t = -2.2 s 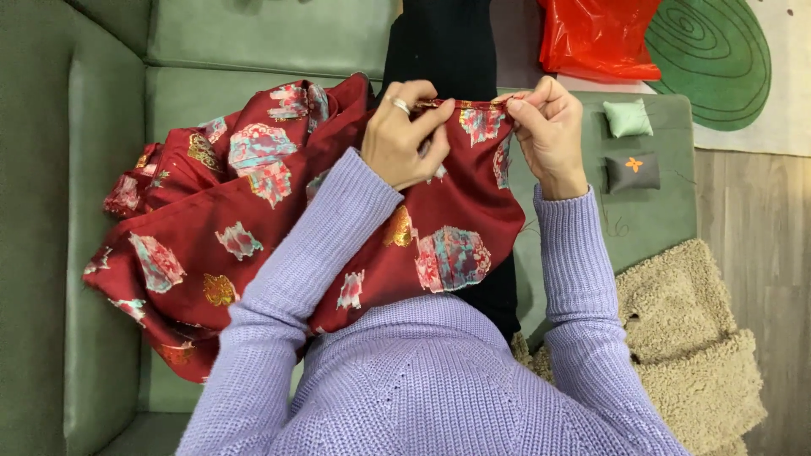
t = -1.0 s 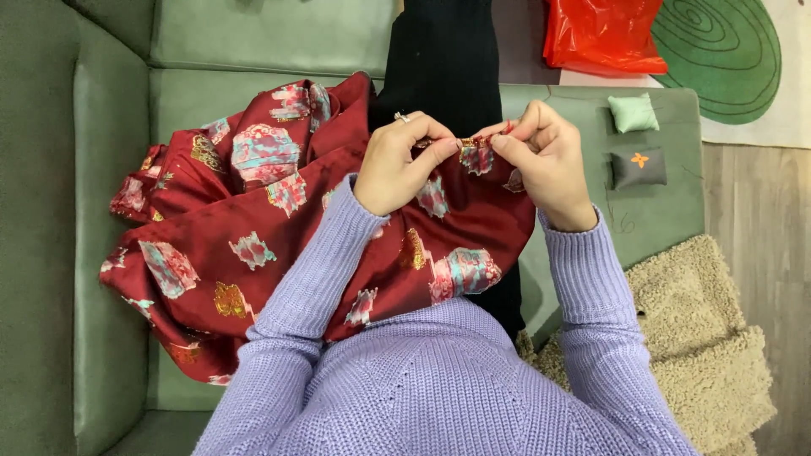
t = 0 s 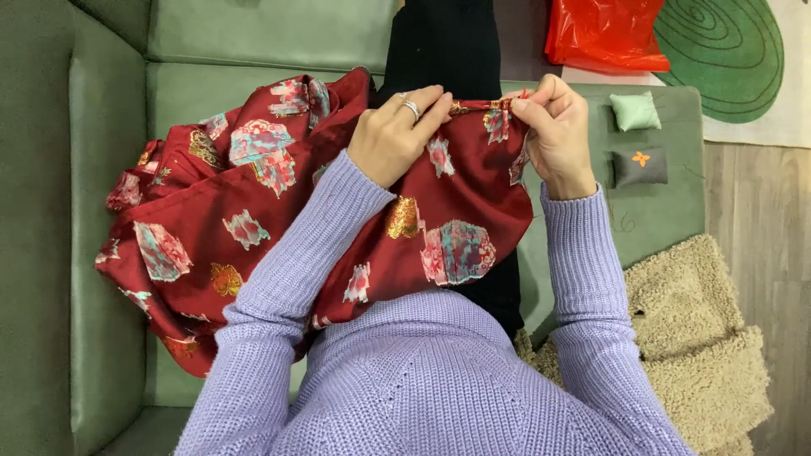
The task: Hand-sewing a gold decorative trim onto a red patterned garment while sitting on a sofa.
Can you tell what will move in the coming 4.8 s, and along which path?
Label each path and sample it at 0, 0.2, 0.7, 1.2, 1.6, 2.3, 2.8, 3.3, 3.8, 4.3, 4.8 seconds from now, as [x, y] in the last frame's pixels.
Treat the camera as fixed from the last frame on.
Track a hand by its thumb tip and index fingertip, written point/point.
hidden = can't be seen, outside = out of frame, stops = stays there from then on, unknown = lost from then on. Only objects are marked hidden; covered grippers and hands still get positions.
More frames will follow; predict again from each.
left hand: [438, 103]/[447, 96] [428, 95]/[446, 96] [435, 91]/[456, 92] [465, 91]/[453, 89] [467, 117]/[462, 117] [460, 134]/[463, 125] [432, 97]/[453, 93] [423, 92]/[456, 88] [441, 99]/[466, 103] [444, 89]/[458, 92] [445, 98]/[456, 91]
right hand: [513, 98]/[536, 110] [513, 98]/[535, 110] [515, 96]/[535, 106] [507, 104]/[527, 109] [497, 116]/[514, 133] [508, 126]/[527, 135] [520, 97]/[542, 109] [518, 97]/[540, 107] [515, 97]/[536, 107] [516, 86]/[535, 98] [516, 88]/[536, 97]

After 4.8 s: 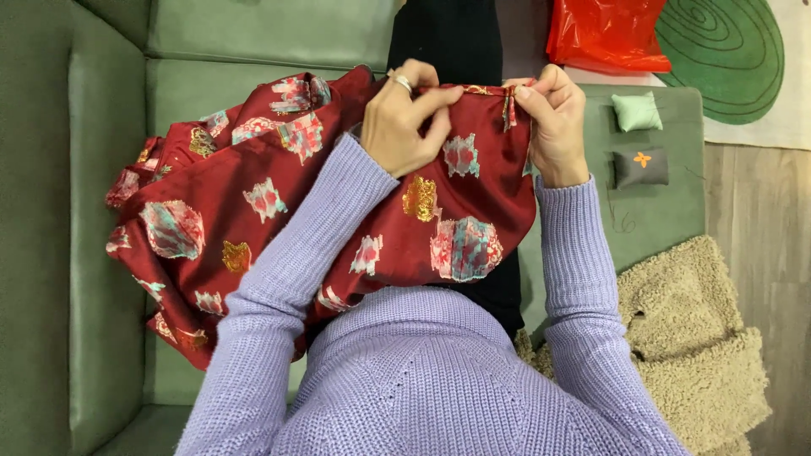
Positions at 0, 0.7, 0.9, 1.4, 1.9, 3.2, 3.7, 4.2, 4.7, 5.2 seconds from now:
red patterned satin garment: [299, 196] [314, 210] [315, 211] [309, 213] [315, 216] [312, 216] [313, 216] [310, 217] [317, 218] [310, 216]
left hand: [445, 97]/[457, 90] [462, 122]/[458, 119] [468, 136]/[468, 133] [456, 155]/[461, 152] [466, 155]/[464, 157] [407, 143]/[399, 150] [408, 146]/[399, 154] [401, 147]/[405, 151] [478, 164]/[469, 177] [453, 127]/[441, 126]
right hand: [517, 87]/[536, 97] [504, 110]/[523, 126] [489, 124]/[505, 135] [490, 136]/[504, 141] [466, 154]/[476, 143] unknown

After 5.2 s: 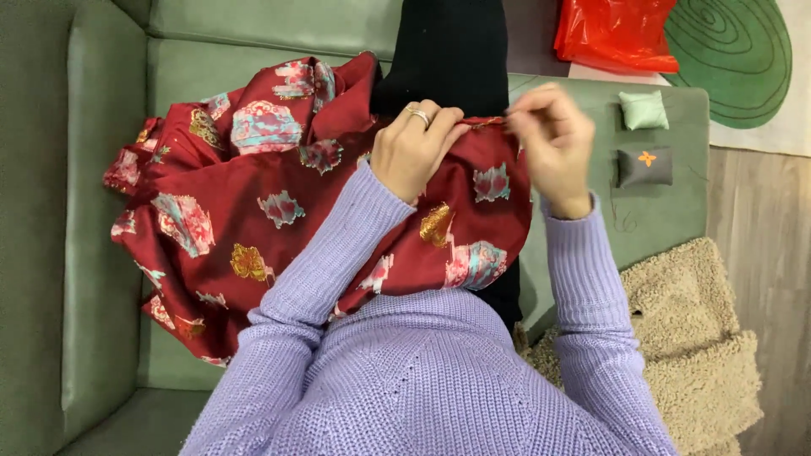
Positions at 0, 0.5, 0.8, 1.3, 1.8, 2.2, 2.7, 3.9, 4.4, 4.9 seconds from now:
red patterned satin garment: [317, 203] [310, 202] [307, 202] [296, 194] [294, 192] [312, 204] [320, 214] [312, 201] [309, 202] [317, 200]
sewing needle with red thread: hidden [499, 94] [483, 98] [480, 94] [470, 102] hidden hidden hidden hidden hidden
left hand: [465, 118]/[453, 117] [431, 123]/[431, 113] [429, 121]/[430, 113] [402, 113]/[429, 110] [423, 115]/[439, 110] [447, 111]/[440, 107] [450, 112]/[435, 108] [440, 119]/[435, 121] [441, 125]/[443, 125] [473, 117]/[477, 108]
right hand: [515, 110]/[513, 112] [504, 103]/[498, 113] [472, 122]/[476, 111] [473, 109]/[478, 106] [480, 115]/[478, 112] [478, 118]/[478, 114] [480, 111]/[496, 108] [485, 111]/[473, 114] [479, 116]/[472, 118] [490, 129]/[502, 132]

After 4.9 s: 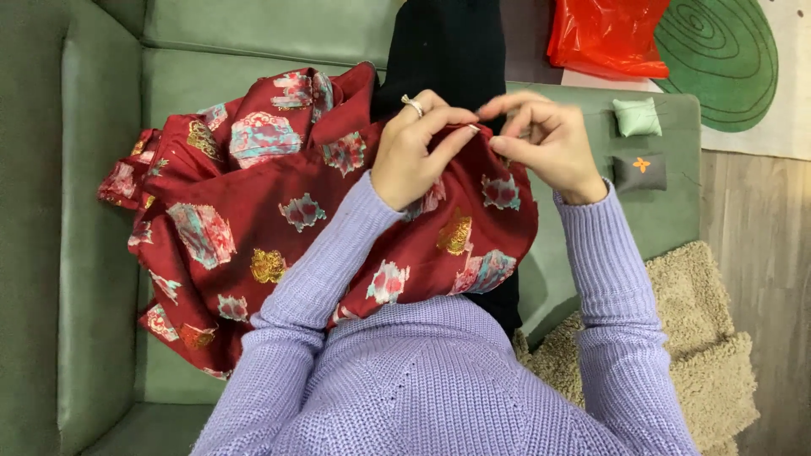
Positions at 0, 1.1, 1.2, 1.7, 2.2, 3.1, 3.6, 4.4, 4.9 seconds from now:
red patterned satin garment: [317, 213] [306, 205] [304, 203] [303, 197] [312, 203] [316, 215] [318, 216] [314, 204] [309, 195]
left hand: [471, 128]/[475, 119] [445, 110]/[446, 99] [428, 99]/[446, 98] [435, 90]/[453, 94] [459, 92]/[452, 94] [459, 148]/[454, 150] [467, 164]/[461, 163] [456, 128]/[450, 101] [444, 90]/[459, 94]
right hand: [487, 139]/[499, 142] [509, 106]/[528, 116] [511, 106]/[529, 116] [510, 102]/[527, 111] [510, 104]/[521, 114] [499, 151]/[520, 160] [476, 160]/[495, 170] [522, 120]/[542, 132] [526, 106]/[546, 118]

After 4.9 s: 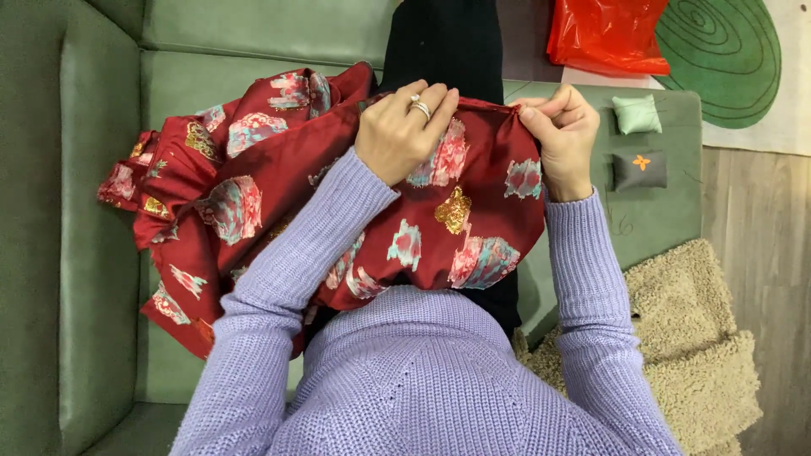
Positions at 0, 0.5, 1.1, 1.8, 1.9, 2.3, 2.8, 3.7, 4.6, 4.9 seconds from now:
left hand: [438, 90]/[453, 94] [449, 91]/[461, 93] [441, 77]/[459, 82] [465, 96]/[462, 97] [467, 107]/[465, 113] [469, 132]/[465, 133] [472, 152]/[465, 146] [428, 124]/[441, 113] [430, 90]/[450, 91] [450, 102]/[448, 88]
right hand: [521, 106]/[542, 117] [522, 101]/[544, 113] [516, 94]/[535, 110] [521, 95]/[539, 111] [522, 100]/[538, 117] [512, 123]/[535, 130] [512, 134]/[534, 141] [507, 114]/[524, 123] [515, 99]/[535, 110] [517, 99]/[536, 109]

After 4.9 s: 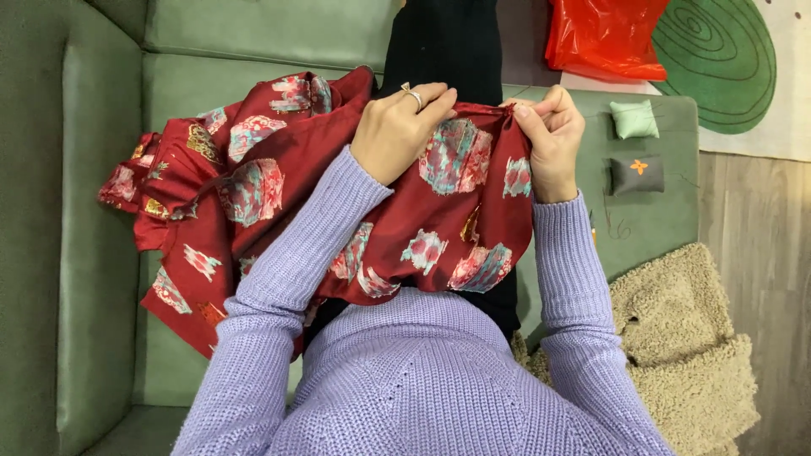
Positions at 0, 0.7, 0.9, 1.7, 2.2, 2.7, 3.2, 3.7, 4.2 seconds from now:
red patterned satin garment: [304, 200] [302, 198] [302, 198] [311, 203] [314, 210] stops
left hand: [451, 107]/[450, 94] [433, 95]/[452, 93] [438, 102]/[455, 103] [462, 92]/[448, 95] [464, 130]/[462, 129] [453, 150]/[457, 149] [457, 159]/[455, 157] [459, 167]/[461, 166] [464, 164]/[461, 163]
right hand: [518, 105]/[536, 115] [520, 100]/[538, 113] [518, 102]/[535, 113] [509, 100]/[525, 110] [492, 117]/[509, 134] [498, 139]/[517, 148] [484, 145]/[503, 157] [494, 144]/[506, 151] [467, 155]/[473, 151]

